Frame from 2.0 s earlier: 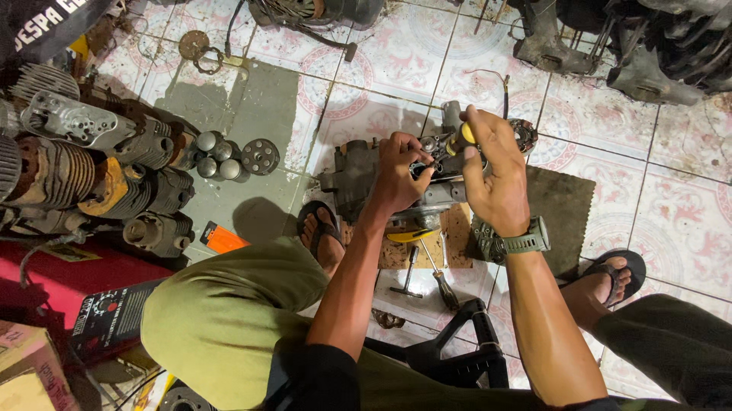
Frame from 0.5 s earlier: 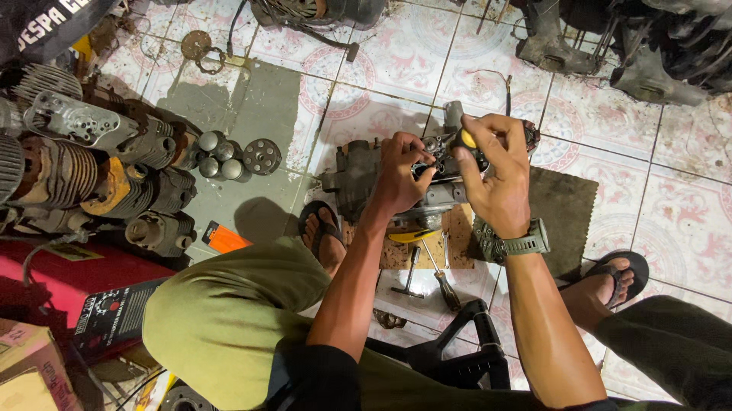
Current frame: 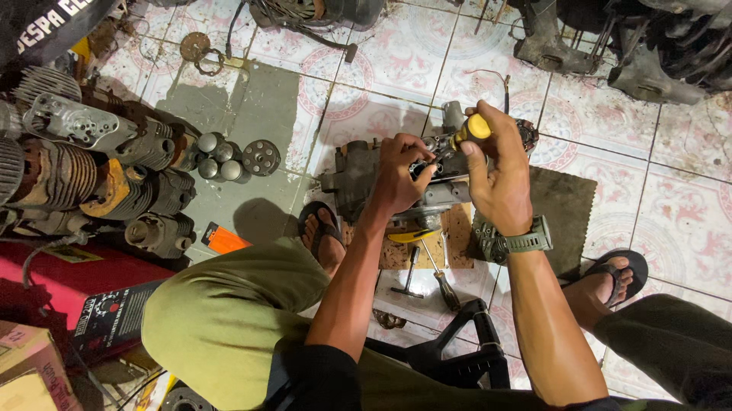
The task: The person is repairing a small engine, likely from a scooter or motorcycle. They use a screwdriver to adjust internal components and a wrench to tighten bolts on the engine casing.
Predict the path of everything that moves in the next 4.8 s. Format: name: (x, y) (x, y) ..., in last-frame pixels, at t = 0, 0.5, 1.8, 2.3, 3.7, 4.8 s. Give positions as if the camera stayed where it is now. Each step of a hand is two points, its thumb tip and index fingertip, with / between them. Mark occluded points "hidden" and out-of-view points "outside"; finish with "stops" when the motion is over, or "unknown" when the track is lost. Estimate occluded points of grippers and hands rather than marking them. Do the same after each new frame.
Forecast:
yellow-handled screwdriver: (469, 131) (525, 146) (521, 194) hidden (526, 176) (440, 220)
grey metal engine casing: (395, 183) (415, 176) (436, 166) (438, 157) (454, 146) (421, 188)
left hand: (432, 164)/(431, 162) (457, 145)/(458, 136) (497, 143)/(494, 133) (492, 145)/(489, 135) (512, 136)/(521, 128) (418, 180)/(421, 176)
right hand: (474, 143)/(484, 101) (534, 146)/(523, 124) (509, 194)/(513, 193) (507, 195)/(514, 199) (514, 174)/(515, 174) (428, 213)/(430, 213)

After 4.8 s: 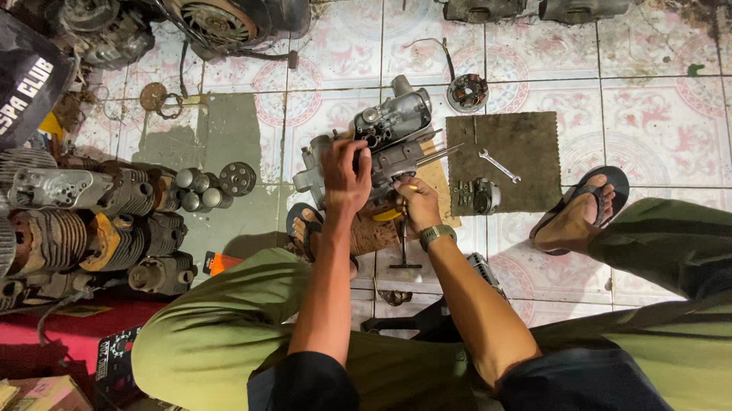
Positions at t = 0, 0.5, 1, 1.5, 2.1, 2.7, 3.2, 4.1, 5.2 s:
yellow-handled screwdriver: (408, 186) (401, 190) (379, 203) (374, 203) (376, 202) (376, 202) (375, 203) hidden hidden
left hand: (362, 147)/(366, 144) (349, 147)/(358, 140) (327, 169)/(329, 161) stops
right hand: (395, 182)/(397, 182) (390, 189)/(392, 185) (363, 200)/(365, 199) (357, 200)/(358, 198) (364, 198)/(367, 196) (360, 200)/(363, 198) (360, 200)/(360, 198) (359, 200)/(359, 201) (361, 200)/(358, 206)

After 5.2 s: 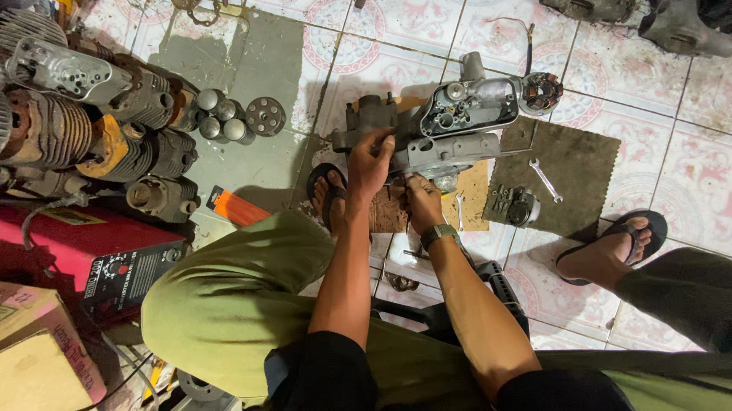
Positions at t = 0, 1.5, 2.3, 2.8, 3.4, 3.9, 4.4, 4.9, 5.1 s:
yellow-handled screwdriver: hidden (418, 184) (415, 184) (419, 186) (420, 186) (419, 186) (419, 186) (481, 184) (523, 157)
right hand: (406, 178)/(402, 184) (401, 177)/(401, 176) (406, 177)/(403, 179) (409, 179)/(402, 182) (408, 177)/(400, 183) (409, 176)/(402, 182) (407, 177)/(399, 183) (471, 183)/(474, 180) (514, 161)/(529, 159)

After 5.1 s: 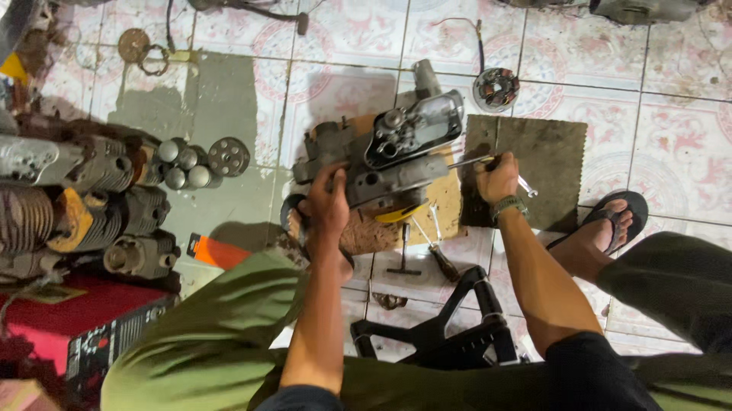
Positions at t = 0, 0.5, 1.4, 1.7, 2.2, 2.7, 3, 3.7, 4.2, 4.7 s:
left hand: (340, 169)/(346, 161) (345, 170)/(356, 159) (327, 172)/(344, 172) (344, 176)/(357, 195) (346, 176)/(353, 198) stops
right hand: (482, 163)/(497, 159) (481, 141)/(497, 137) (484, 175)/(489, 179) (425, 196)/(425, 192) (407, 183)/(411, 181) (406, 182)/(412, 181) (409, 186)/(414, 182) (412, 187)/(415, 181) (406, 185)/(411, 182) (409, 186)/(406, 185)

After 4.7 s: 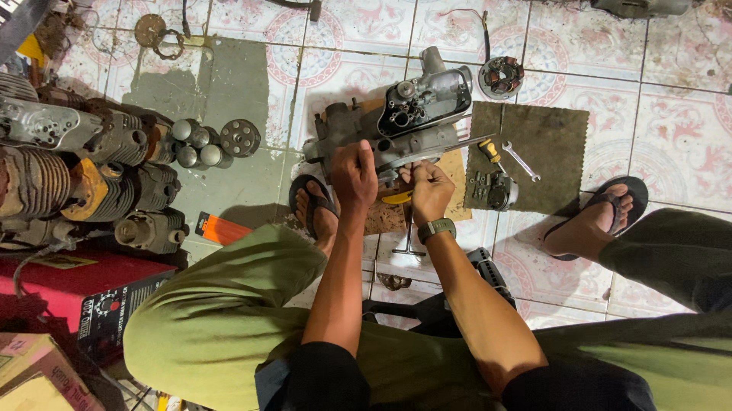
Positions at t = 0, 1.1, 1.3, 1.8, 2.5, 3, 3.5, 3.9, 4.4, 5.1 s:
right hand: (418, 163)/(415, 162) (416, 166)/(417, 167) (419, 165)/(415, 169) (418, 165)/(415, 173) (418, 166)/(418, 174) (418, 165)/(413, 178) (414, 164)/(416, 177) (411, 169)/(419, 179) (415, 164)/(418, 178) (416, 163)/(410, 175)

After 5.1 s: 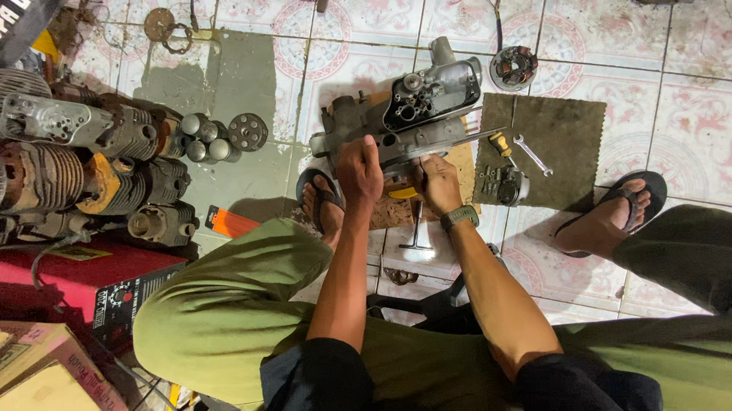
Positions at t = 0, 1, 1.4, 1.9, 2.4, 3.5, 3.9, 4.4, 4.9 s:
yellow-handled screwdriver: (501, 145) (501, 145) (501, 145) (504, 135) (513, 126) (455, 55) (448, 51) (441, 58) (440, 61)
grey metal engine casing: (397, 124) (400, 124) (400, 130) (406, 112) (404, 109) (380, 126) stops
left hand: (361, 138)/(373, 161) (364, 138)/(372, 163) (363, 118)/(372, 110) (383, 105)/(384, 100) (382, 107)/(386, 102) (418, 112)/(420, 101) (419, 111)/(419, 97) (417, 113)/(420, 102) (410, 113)/(414, 97)
right hand: (423, 157)/(416, 169) (421, 163)/(415, 172) (471, 168)/(464, 167) (507, 137)/(512, 134) (508, 150)/(520, 137) (460, 77)/(478, 26) (446, 72)/(458, 24) (447, 83)/(439, 37) (447, 63)/(438, 59)

